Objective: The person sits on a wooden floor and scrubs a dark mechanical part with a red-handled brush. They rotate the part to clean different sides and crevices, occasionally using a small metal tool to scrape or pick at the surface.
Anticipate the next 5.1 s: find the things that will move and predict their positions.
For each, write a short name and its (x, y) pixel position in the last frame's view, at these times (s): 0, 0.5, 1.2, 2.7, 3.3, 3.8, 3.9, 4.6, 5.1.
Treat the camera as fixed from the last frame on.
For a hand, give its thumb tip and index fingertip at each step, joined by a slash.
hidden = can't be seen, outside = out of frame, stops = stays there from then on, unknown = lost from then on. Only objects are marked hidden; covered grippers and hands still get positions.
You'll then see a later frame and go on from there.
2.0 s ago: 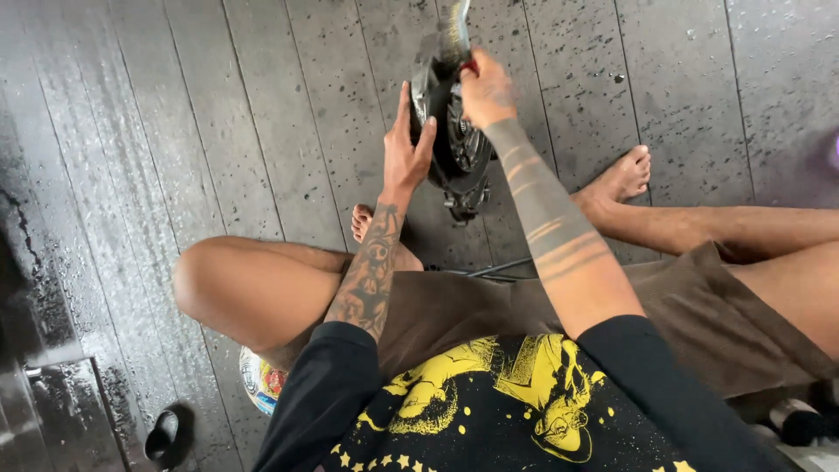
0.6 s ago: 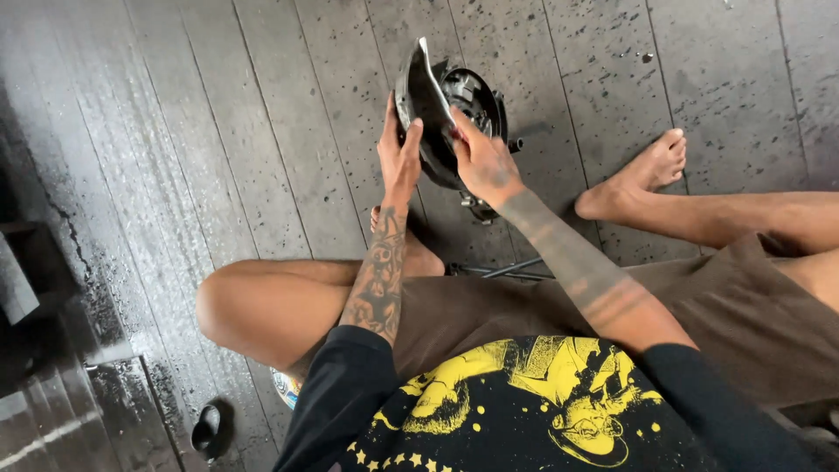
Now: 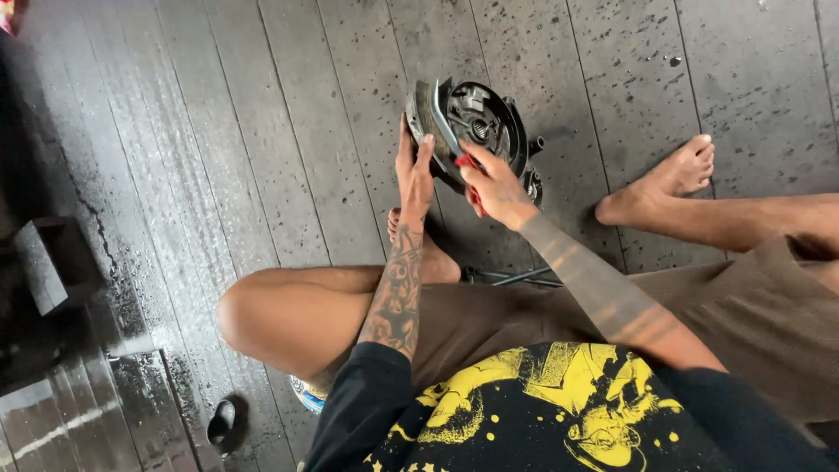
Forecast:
dark metal engine casing: (472, 138) (472, 132) (475, 148) (480, 126) (485, 133) (492, 133) (490, 135) (493, 136) (501, 127)
red-handled wire brush: (454, 142) (469, 155) (462, 73) (600, 99) (629, 128) (591, 129) (573, 125) (538, 119) (612, 93)
left hand: (429, 131)/(401, 110) (427, 128)/(403, 106) (446, 138)/(417, 108) (450, 125)/(447, 58) (462, 117)/(465, 76) (466, 114)/(488, 76) (470, 121)/(488, 76) (473, 112)/(495, 79) (488, 103)/(495, 75)
right hand: (464, 170)/(457, 144) (496, 188)/(481, 158) (479, 110)/(477, 82) (608, 131)/(602, 115) (636, 175)/(639, 150) (614, 146)/(633, 125) (602, 135)/(616, 114) (555, 115)/(574, 106) (633, 101)/(665, 122)

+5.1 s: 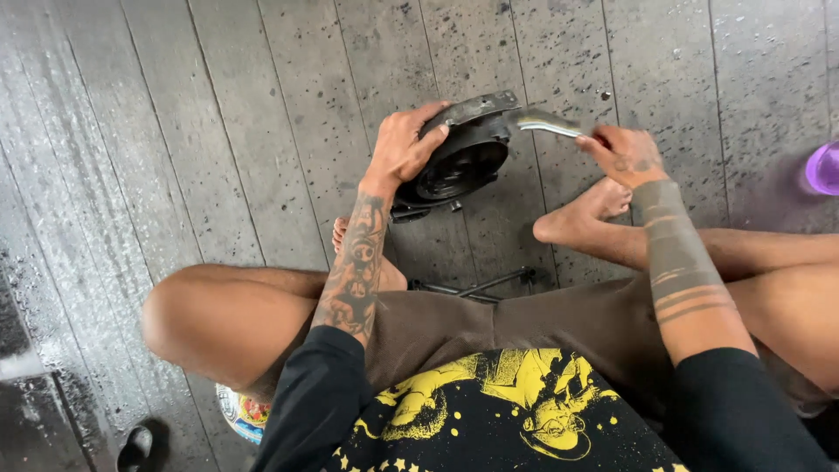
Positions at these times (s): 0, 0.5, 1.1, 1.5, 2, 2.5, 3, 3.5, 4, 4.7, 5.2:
dark metal engine casing: (456, 157) (460, 161) (457, 167) (451, 165) (448, 171) (457, 176) stops
red-handled wire brush: (557, 127) (515, 139) (504, 147) (577, 146) (595, 142) (505, 159) (504, 156) (506, 159) (501, 161) (511, 158) (515, 157)
left hand: (444, 134)/(450, 105) (464, 128)/(455, 109) (453, 124)/(448, 111) (445, 120)/(441, 107) (442, 132)/(440, 122) (450, 132)/(450, 122) (445, 132)/(446, 124) stops
right hand: (576, 138)/(602, 158) (530, 145)/(557, 154) (516, 146)/(543, 156) (596, 154)/(626, 165) (608, 148)/(638, 170) (515, 162)/(546, 162) (524, 160)/(550, 157) (521, 160)/(548, 158) (519, 162)/(547, 162) (530, 159)/(555, 161) (530, 158)/(557, 160)

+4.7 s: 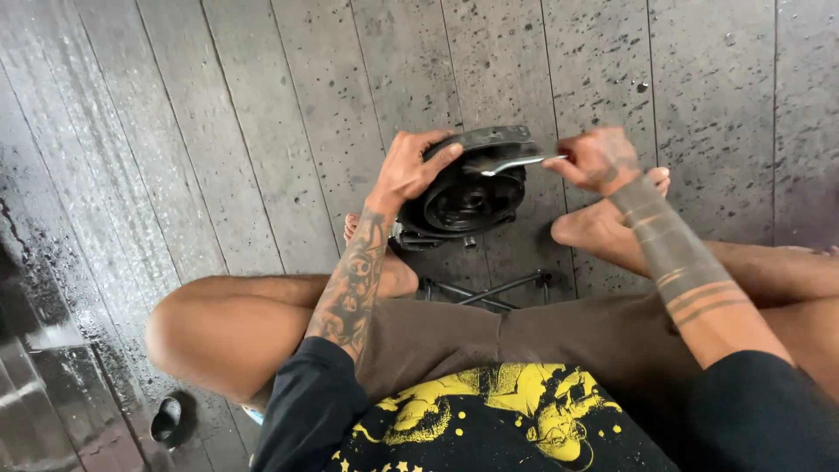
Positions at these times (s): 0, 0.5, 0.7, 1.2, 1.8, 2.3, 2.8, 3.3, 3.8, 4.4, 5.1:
dark metal engine casing: (468, 187) (468, 188) (464, 190) (446, 203) (457, 184) (439, 168) (459, 211) (524, 184) (520, 159) (407, 203) (424, 197)
red-handled wire brush: (527, 161) (532, 160) (557, 149) (657, 102) (562, 125) (523, 135) (541, 147) (612, 126) (573, 118) (532, 139) (455, 214)
left hand: (458, 143)/(459, 133) (457, 144)/(458, 133) (450, 143)/(453, 133) (439, 165)/(429, 139) (434, 152)/(401, 127) (412, 150)/(396, 143) (471, 196)/(436, 150) (595, 193)/(550, 143) (568, 184)/(500, 122) (381, 213)/(346, 177) (423, 210)/(398, 167)
right hand: (548, 164)/(575, 166) (548, 163)/(578, 165) (576, 157)/(608, 164) (672, 116)/(672, 166) (551, 156)/(557, 148) (518, 164)/(520, 154) (528, 167)/(534, 159) (591, 163)/(592, 154) (567, 154)/(580, 137) (533, 160)/(532, 156) (467, 250)/(469, 213)

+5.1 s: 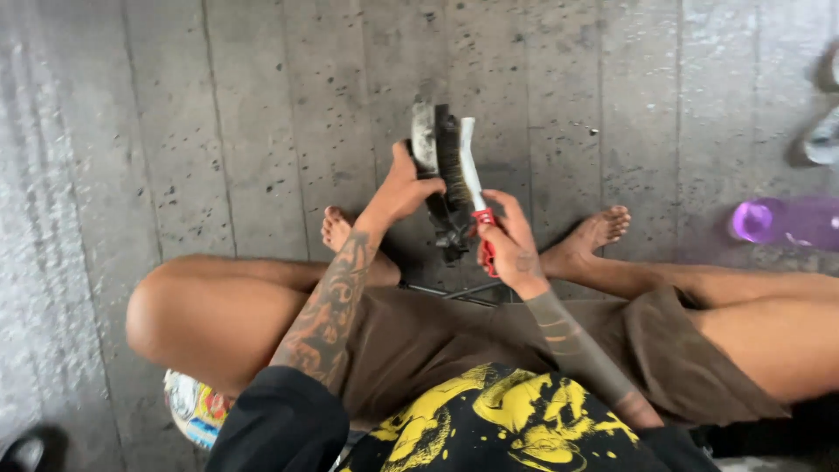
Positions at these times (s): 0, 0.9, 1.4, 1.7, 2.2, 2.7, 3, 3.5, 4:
dark metal engine casing: (442, 177) (441, 160) (451, 184) (443, 186) (449, 182) (438, 181) (442, 182) (451, 188) (446, 192)
red-handled wire brush: (473, 193) (463, 180) (466, 169) (462, 184) (464, 174) (452, 171) (456, 185) (472, 189) (457, 185)
left hand: (446, 185)/(414, 150) (453, 169)/(412, 140) (468, 178)/(423, 139) (463, 166)/(415, 135) (469, 167)/(421, 131) (451, 172)/(408, 136) (452, 166)/(410, 132) (477, 192)/(432, 142) (465, 192)/(421, 143)
right hand: (483, 226)/(484, 194) (469, 222)/(463, 189) (462, 207)/(467, 166) (455, 223)/(457, 181) (464, 213)/(465, 173) (450, 207)/(455, 166) (454, 226)/(457, 184) (468, 225)/(476, 186) (459, 230)/(462, 187)

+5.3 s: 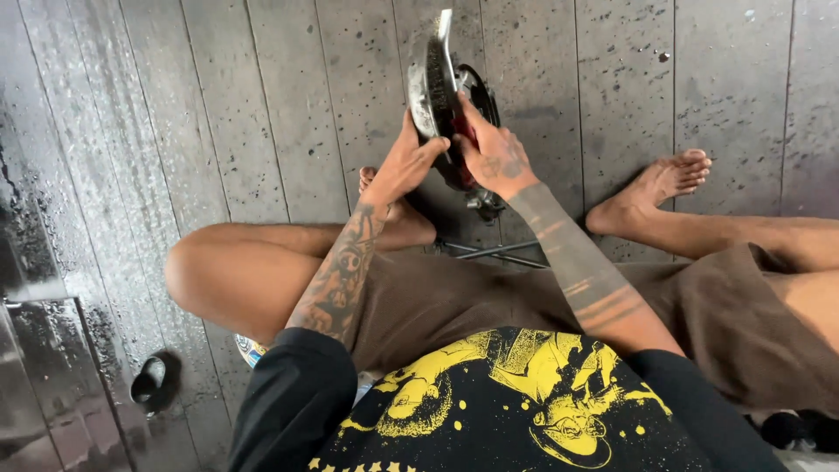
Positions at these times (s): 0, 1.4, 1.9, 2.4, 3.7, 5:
dark metal engine casing: (450, 125) (476, 115) (471, 118) (480, 122) (490, 126) (495, 128)
red-handled wire brush: (452, 81) (504, 88) (483, 59) (538, 58) (562, 85) (571, 75)
left hand: (458, 134)/(417, 103) (474, 130)/(451, 77) (465, 130)/(446, 82) (472, 135)/(451, 86) (473, 124)/(478, 72) (472, 126)/(477, 68)
right hand: (458, 138)/(460, 89) (499, 123)/(513, 87) (473, 127)/(490, 73) (528, 97)/(541, 66) (623, 105)/(606, 75) (618, 73)/(594, 62)

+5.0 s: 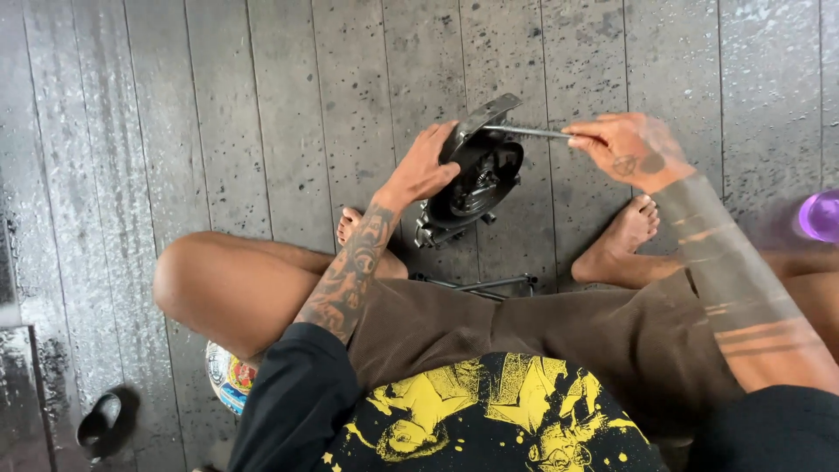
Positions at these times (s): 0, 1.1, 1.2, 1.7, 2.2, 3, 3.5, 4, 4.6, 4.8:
red-handled wire brush: (537, 132) (531, 130) (530, 135) (527, 135) (526, 136) (556, 134) (544, 146) stops
left hand: (452, 170)/(457, 122) (451, 151)/(457, 107) (451, 152)/(458, 107) (449, 153)/(454, 108) (449, 158)/(457, 109) (463, 155)/(472, 114) (463, 162)/(475, 115) (462, 159)/(473, 115) stops
right hand: (576, 133)/(557, 123) (565, 151)/(562, 142) (563, 150)/(560, 143) (562, 149)/(558, 142) (559, 147)/(553, 135) (593, 150)/(585, 138) (572, 159)/(565, 150) (581, 159)/(572, 148) (585, 156)/(580, 143) (583, 159)/(577, 149)

